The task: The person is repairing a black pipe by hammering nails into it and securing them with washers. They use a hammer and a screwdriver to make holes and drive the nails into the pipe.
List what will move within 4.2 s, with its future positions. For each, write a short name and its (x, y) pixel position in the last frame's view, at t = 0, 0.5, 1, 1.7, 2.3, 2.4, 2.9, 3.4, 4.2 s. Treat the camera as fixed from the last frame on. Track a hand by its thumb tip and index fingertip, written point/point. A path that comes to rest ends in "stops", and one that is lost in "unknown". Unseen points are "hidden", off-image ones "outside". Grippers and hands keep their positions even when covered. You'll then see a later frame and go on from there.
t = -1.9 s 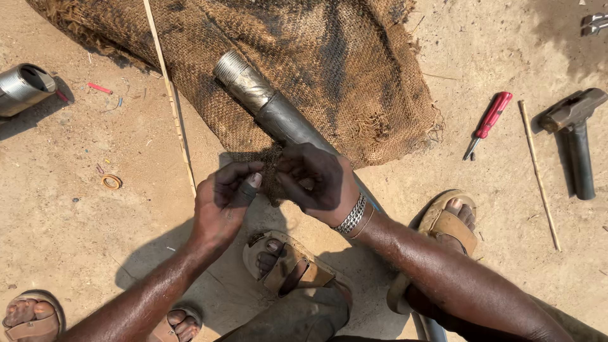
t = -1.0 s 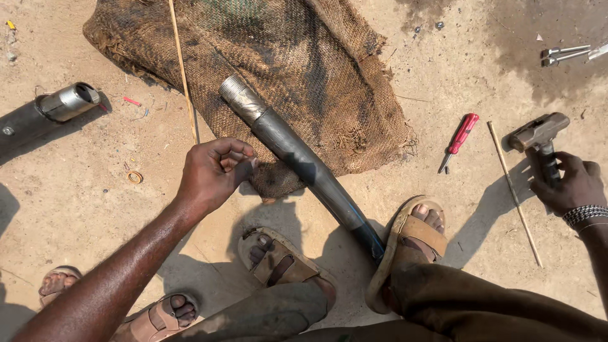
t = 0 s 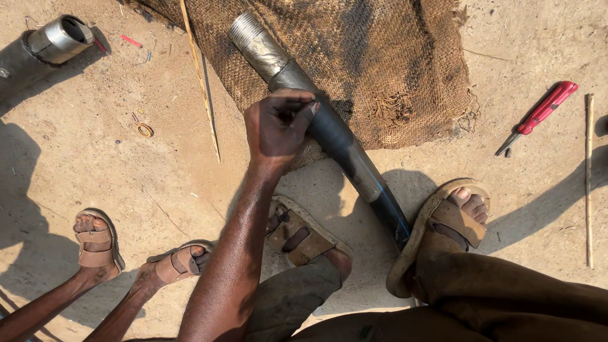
small sledge hammer: hidden hidden (449, 110) (354, 90) (353, 92) (356, 93) (350, 98) (357, 103) (343, 107)
small metal nail: (316, 100) (320, 91) (323, 86) (309, 96) hidden hidden hidden (310, 101) (302, 113)
left hand: (312, 105)/(308, 99) (317, 94)/(316, 88) (318, 90)/(318, 82) (315, 101)/(309, 88) (314, 102)/(303, 75) (313, 103)/(302, 77) (313, 107)/(304, 87) (313, 113)/(306, 92) (309, 119)/(301, 103)
right hand: (477, 269)/(484, 259) (491, 183)/(490, 172) (440, 134)/(435, 135) (348, 106)/(358, 117) (348, 108)/(354, 110) (346, 108)/(351, 108) (345, 114)/(353, 115) (344, 117)/(355, 125) (338, 125)/(342, 122)

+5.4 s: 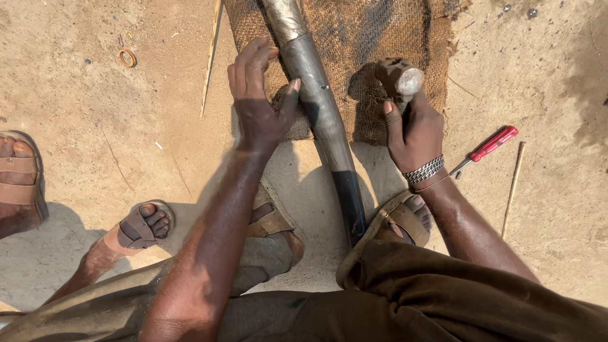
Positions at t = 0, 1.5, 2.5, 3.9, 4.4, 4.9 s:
small sledge hammer: (401, 90) (457, 108) (457, 108) (457, 108) (457, 108) (441, 75)
black pipe with threaded metal end: (324, 116) (339, 106) (328, 115) (324, 127) (352, 160) (352, 160)
small metal nail: (324, 86) hidden hidden (372, 53) (436, 105) (355, 103)
left hand: (294, 80)/(277, 52) outside (344, 2)/outside (359, 37)/(357, 4) (439, 117)/(428, 104) (349, 108)/(355, 89)
right hand: (388, 103)/(400, 90) (349, 101)/(362, 89) (341, 89)/(357, 100) (391, 48)/(410, 63) (441, 90)/(454, 115) (442, 115)/(460, 87)

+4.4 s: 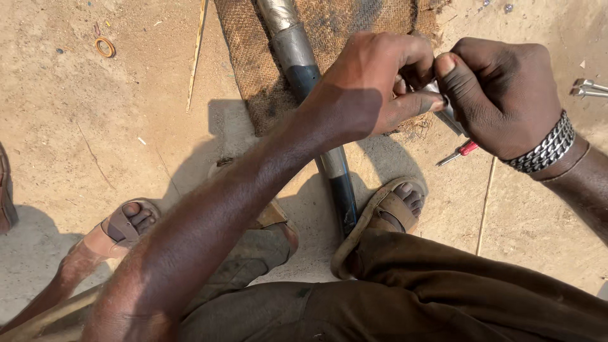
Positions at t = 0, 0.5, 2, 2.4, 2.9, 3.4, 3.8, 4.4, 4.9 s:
small sledge hammer: (445, 109) (427, 61) (422, 58) (425, 59) (371, 120) (379, 126) (370, 121) (378, 117) (379, 117)
small metal nail: (434, 79) (343, 81) (337, 87) (337, 90) (338, 95) (338, 99) (336, 99) stops
left hand: (432, 95)/(422, 81) (338, 87)/(345, 68) (336, 89)/(336, 81) (342, 101)/(348, 93) (337, 106)/(346, 52) (336, 106)/(348, 52) (331, 105)/(342, 55) (329, 101)/(341, 53) (329, 100)/(344, 53)
right hand: (437, 66)/(447, 94) (429, 98)/(447, 71) (435, 94)/(448, 57) (433, 78)/(449, 65) (375, 142)/(368, 139) (373, 141)/(367, 131) (369, 146)/(362, 143) (372, 131)/(368, 134) (369, 131)/(362, 130)

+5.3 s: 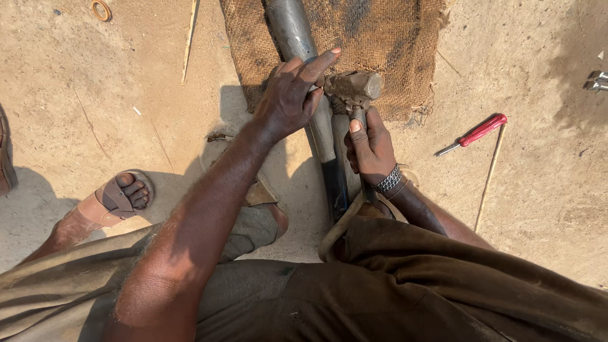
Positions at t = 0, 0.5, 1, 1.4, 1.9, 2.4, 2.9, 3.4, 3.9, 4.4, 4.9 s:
small sledge hammer: (356, 101) (456, 56) (499, 86) stops
red-handled screwdriver: (475, 134) (475, 134) (475, 134) (475, 134) (475, 134) (475, 134) (475, 134) (475, 134) (475, 134) (475, 134) (541, 159)
black pipe with threaded metal end: (322, 128) (310, 101) (319, 123) (328, 109) (331, 117) (326, 99) (329, 94) (344, 104) (353, 150) stops
long thin wooden stick: (190, 36) (190, 36) (190, 36) (190, 36) (190, 36) (190, 36) (190, 36) (190, 36) outside outside (508, 135)
left hand: (318, 88)/(327, 47) (309, 1)/outside outside outside outside outside outside outside outside outside (435, 121)/(449, 70)
right hand: (355, 121)/(354, 123) (453, 78)/(468, 54) (366, 150)/(375, 132) (350, 110)/(351, 107) (341, 110)/(348, 106) (341, 106)/(343, 105) (340, 100)/(351, 103) (350, 97)/(357, 108) (437, 164)/(445, 168) (481, 159)/(483, 152) (488, 148)/(492, 150)

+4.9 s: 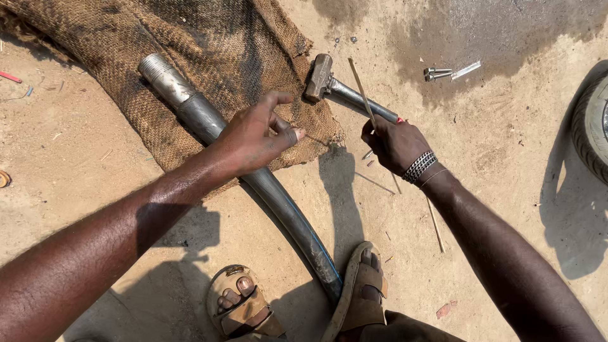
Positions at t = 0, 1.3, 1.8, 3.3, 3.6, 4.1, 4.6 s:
small sledge hammer: (342, 91) (334, 91) (333, 89) (330, 129) (319, 145) (309, 138) (317, 140)
red-handled screwdriver: (398, 123) (243, 118) (242, 121) (288, 147) (284, 147) (283, 144) (285, 153)
long thin wooden stick: (372, 122) (430, 174) stops
left hand: (299, 137)/(288, 104) (254, 133)/(251, 109) (254, 132)/(251, 102) (291, 155)/(285, 155) (289, 158)/(287, 150) (288, 157)/(288, 150) (284, 153)/(278, 154)
right hand: (369, 137)/(375, 138) (352, 129)/(347, 89) (352, 117)/(344, 85) (329, 145)/(328, 133) (317, 160)/(327, 144) (324, 143)/(331, 121) (318, 146)/(325, 134)

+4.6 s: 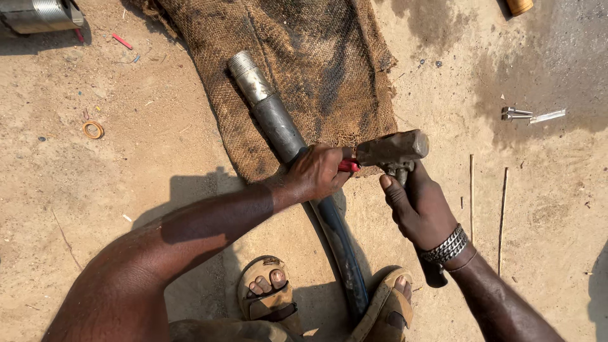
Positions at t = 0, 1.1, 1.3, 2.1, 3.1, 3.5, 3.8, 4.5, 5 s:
small sledge hammer: (398, 165) (455, 165) (424, 147) (378, 149) (381, 156) (381, 156) (381, 156) (373, 153) (372, 148)
red-handled screwdriver: (347, 166) (342, 157) (336, 155) (321, 159) (317, 169) (333, 171) (363, 154) (280, 74) (295, 88)
black pipe with threaded metal end: (322, 204) (322, 204) (322, 204) (299, 173) (300, 172) (306, 176) (302, 174) (296, 175) (296, 175)
left hand: (345, 165)/(339, 165) (336, 166)/(332, 165) (329, 163)/(330, 162) (282, 77)/(267, 61) (274, 58)/(248, 24) (282, 66)/(255, 29) (284, 61)/(259, 19) (295, 76)/(296, 76) (309, 94)/(309, 86)
right hand: (394, 170)/(401, 160) (441, 160)/(441, 150) (400, 163)/(399, 156) (375, 150)/(388, 132) (327, 146)/(318, 140) (315, 167)/(315, 163) (374, 132)/(352, 149) (352, 164)/(382, 139) (349, 166)/(380, 142)

